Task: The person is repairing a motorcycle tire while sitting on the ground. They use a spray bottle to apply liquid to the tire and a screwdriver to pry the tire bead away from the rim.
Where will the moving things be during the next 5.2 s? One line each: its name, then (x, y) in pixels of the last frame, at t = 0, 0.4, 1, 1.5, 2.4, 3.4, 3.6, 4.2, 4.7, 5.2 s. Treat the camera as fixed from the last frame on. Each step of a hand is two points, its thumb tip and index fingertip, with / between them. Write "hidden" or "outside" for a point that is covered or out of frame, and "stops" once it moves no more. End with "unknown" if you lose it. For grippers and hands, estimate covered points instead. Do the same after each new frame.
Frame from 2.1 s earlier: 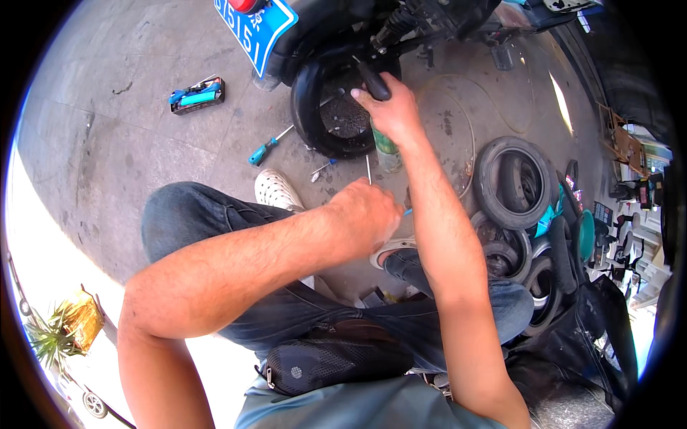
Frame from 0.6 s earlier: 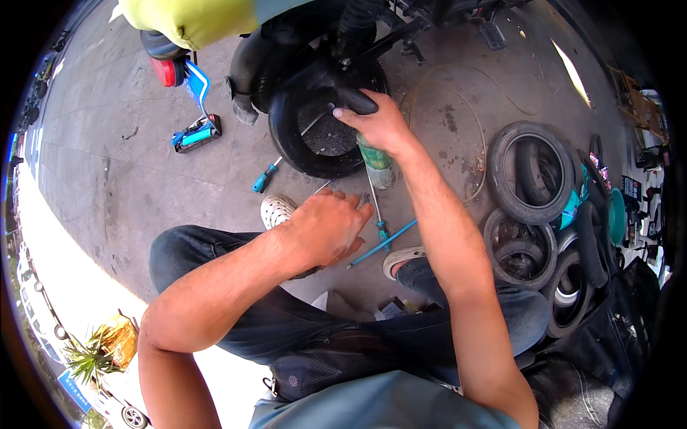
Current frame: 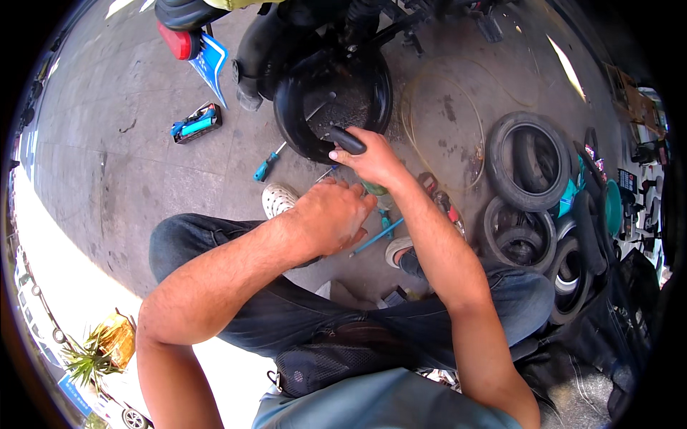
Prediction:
green spray bottle with black trigger head: (365, 168) (375, 145) (396, 168) (374, 190) (462, 252) (370, 212) (371, 178) (373, 182) (379, 174) (323, 136)
black rubber inner tube: (333, 105) (333, 105) (333, 105) (333, 105) (346, 104) (363, 97) (365, 96) (368, 93) (370, 76) (362, 94)
left hand: (356, 233)/(362, 202) (349, 230)/(359, 197) (344, 237)/(355, 204) (338, 258)/(346, 234) (342, 169)/(333, 150) (360, 138)/(377, 120) (353, 127)/(384, 118) (355, 122)/(390, 108) (375, 102)/(404, 86) (362, 115)/(386, 110)
right hand: (332, 152)/(344, 143) (353, 110)/(366, 108) (376, 147)/(387, 145) (336, 181)/(343, 171) (433, 242)/(445, 219) (340, 196)/(355, 167) (319, 165)/(327, 145) (319, 168)/(334, 149) (341, 169)/(356, 147) (292, 133)/(311, 117)

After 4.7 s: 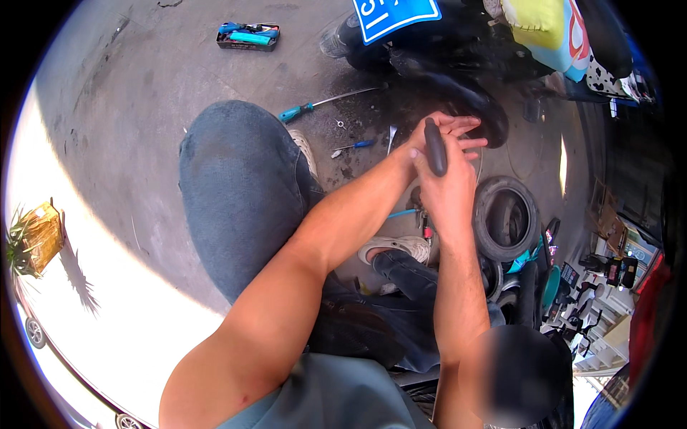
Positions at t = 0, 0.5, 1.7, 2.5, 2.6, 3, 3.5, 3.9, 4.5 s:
green spray bottle with black trigger head: (440, 172) (399, 116) (443, 183) (395, 154) (404, 159) (409, 151) (421, 155) (413, 155) (413, 156)
black rubber inner tube: (451, 94) (434, 102) (474, 97) (459, 71) (459, 73) (460, 75) (472, 114) (448, 100) (422, 66)
left hand: (450, 116)/(473, 118) (430, 119)/(446, 125) (451, 102)/(456, 83) (424, 48)/(440, 37) (424, 47)/(439, 35) (427, 55)/(439, 42) (498, 113)/(502, 89) (479, 124)/(479, 81) (446, 65)/(439, 35)
right hand: (412, 151)/(430, 141) (374, 97)/(396, 95) (456, 161)/(461, 163) (431, 128)/(426, 133) (444, 134)/(437, 138) (442, 127)/(476, 123) (452, 137)/(482, 122) (438, 139)/(466, 113) (454, 131)/(442, 134)

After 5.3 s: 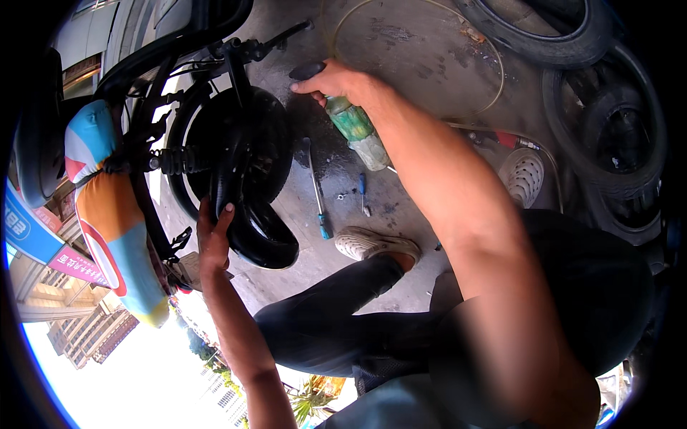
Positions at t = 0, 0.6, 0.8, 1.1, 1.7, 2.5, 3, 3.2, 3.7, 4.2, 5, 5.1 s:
green spray bottle with black trigger head: (348, 118) (366, 111) (377, 134) (395, 136) (400, 43) (345, 60) (345, 60) (345, 60) (345, 60) (345, 60) (351, 61) (357, 65)
black rubber inner tube: (249, 184) (278, 176) (289, 177) (296, 175) (291, 182) (274, 176) (296, 159) (299, 156) (301, 157) (299, 161) (294, 156) (292, 157)
left hand: (230, 204)/(216, 191) (304, 209)/(269, 173) (352, 202)/(314, 155) (365, 189)/(326, 143) (335, 203)/(297, 159) (288, 232)/(265, 182) (304, 173)/(286, 151) (277, 119)/(262, 98) (306, 117)/(297, 100) (303, 155)/(289, 144) (309, 117)/(307, 115) (309, 120)/(311, 119)
right hand: (290, 93)/(305, 95) (300, 115)/(316, 109) (317, 144)/(333, 134) (339, 137)/(350, 119) (364, 36)/(384, 11) (293, 108)/(286, 122) (297, 138)/(286, 103) (303, 142)/(290, 102) (305, 146)/(294, 107) (308, 146)/(296, 103) (320, 49)/(328, 29) (326, 56)/(334, 39)

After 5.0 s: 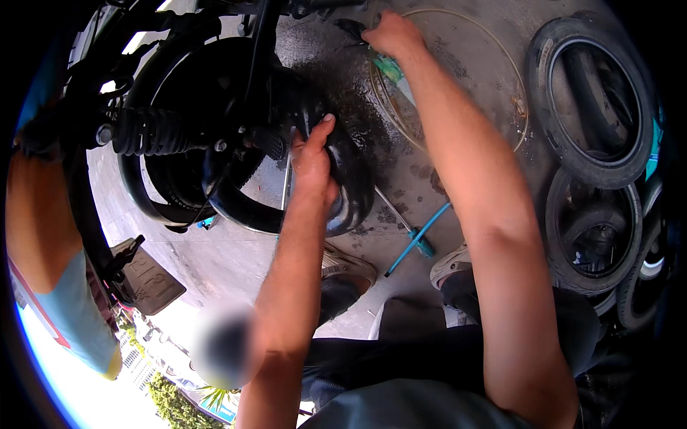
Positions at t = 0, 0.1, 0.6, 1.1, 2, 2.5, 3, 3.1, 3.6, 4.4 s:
green spray bottle with black trigger head: (389, 66) (389, 72) (401, 87) (399, 79) (417, 86) (414, 87) (414, 36) (413, 33) (412, 43) (412, 43)
black rubber inner tube: (290, 156) (286, 155) (273, 172) (277, 168) (277, 170) (278, 169) (280, 163) stops
left hand: (331, 117)/(320, 109) (328, 120)/(324, 116) (327, 126)/(329, 120) (330, 124)/(329, 114) (333, 124)/(330, 113) (338, 120)/(334, 111) (349, 117)/(338, 110) (352, 115)/(338, 109) stops
right hand: (361, 37)/(378, 20) (359, 46)/(374, 31) (353, 92)/(350, 77) (349, 98)/(364, 76) (356, 107)/(378, 87) (357, 107)/(371, 89) (390, 31)/(385, 2) (401, 26)/outside (309, 74)/(325, 81) (296, 83)/(306, 97)

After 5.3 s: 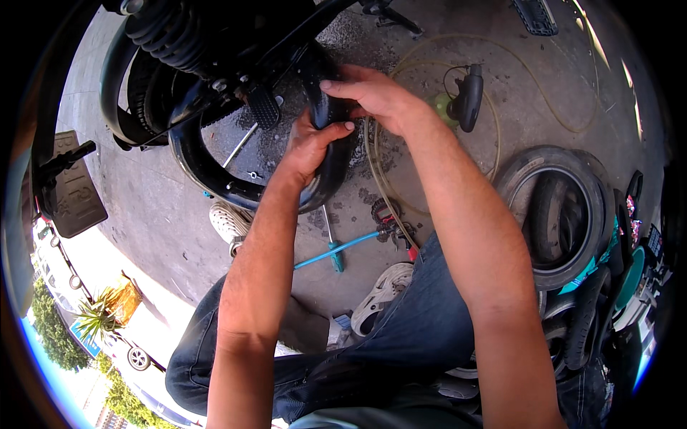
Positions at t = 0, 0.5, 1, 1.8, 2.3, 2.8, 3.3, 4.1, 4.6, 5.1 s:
green spray bottle with black trigger head: (453, 106) (453, 106) (453, 106) (427, 109) (402, 127) (405, 126) (462, 83) (457, 104) stops
left hand: (352, 126)/(341, 108) (353, 126)/(340, 107) (333, 61)/(314, 75) (335, 71)/(315, 70) (342, 81)/(314, 75) (343, 79)/(315, 73) (341, 60)/(303, 82) (346, 149)/(331, 146) (269, 207)/(254, 207) (144, 182)/(142, 167)
right hand: (322, 78)/(323, 79) (321, 70)/(323, 75) (337, 109)/(337, 74) (394, 99)/(402, 75) (370, 109)/(373, 93) (373, 106)/(375, 87) (457, 82)/(471, 52) (351, 137)/(348, 120) (356, 117)/(372, 112) (371, 117)/(381, 99)

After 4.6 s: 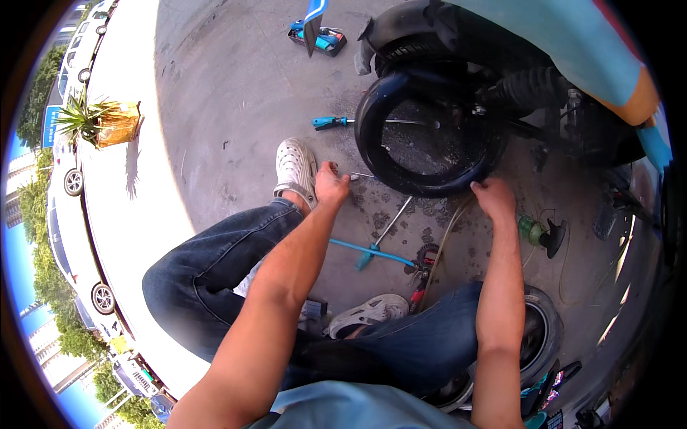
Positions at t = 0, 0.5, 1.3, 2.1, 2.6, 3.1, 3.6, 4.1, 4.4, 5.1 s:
small blue-handled valve tool: (368, 177) (368, 177) (368, 177) (368, 177) (399, 153) (397, 151) (399, 156) (396, 152) stops
left hand: (346, 176)/(334, 165) (279, 58)/(287, 46) (324, 145)/(341, 135) (276, 61)/(299, 49) (390, 149)/(399, 133) (391, 151)/(401, 144) (382, 148)/(400, 148) (384, 149)/(400, 147) (387, 155)/(397, 149) (394, 153)/(396, 149)
right hand: (471, 184)/(480, 189) (479, 192)/(490, 188) (370, 218)/(381, 208) (354, 169)/(359, 165) (401, 154)/(408, 156) (394, 150)/(403, 150) (399, 154)/(405, 158) (393, 151)/(403, 152) (387, 156)/(397, 154) (387, 154)/(397, 150)

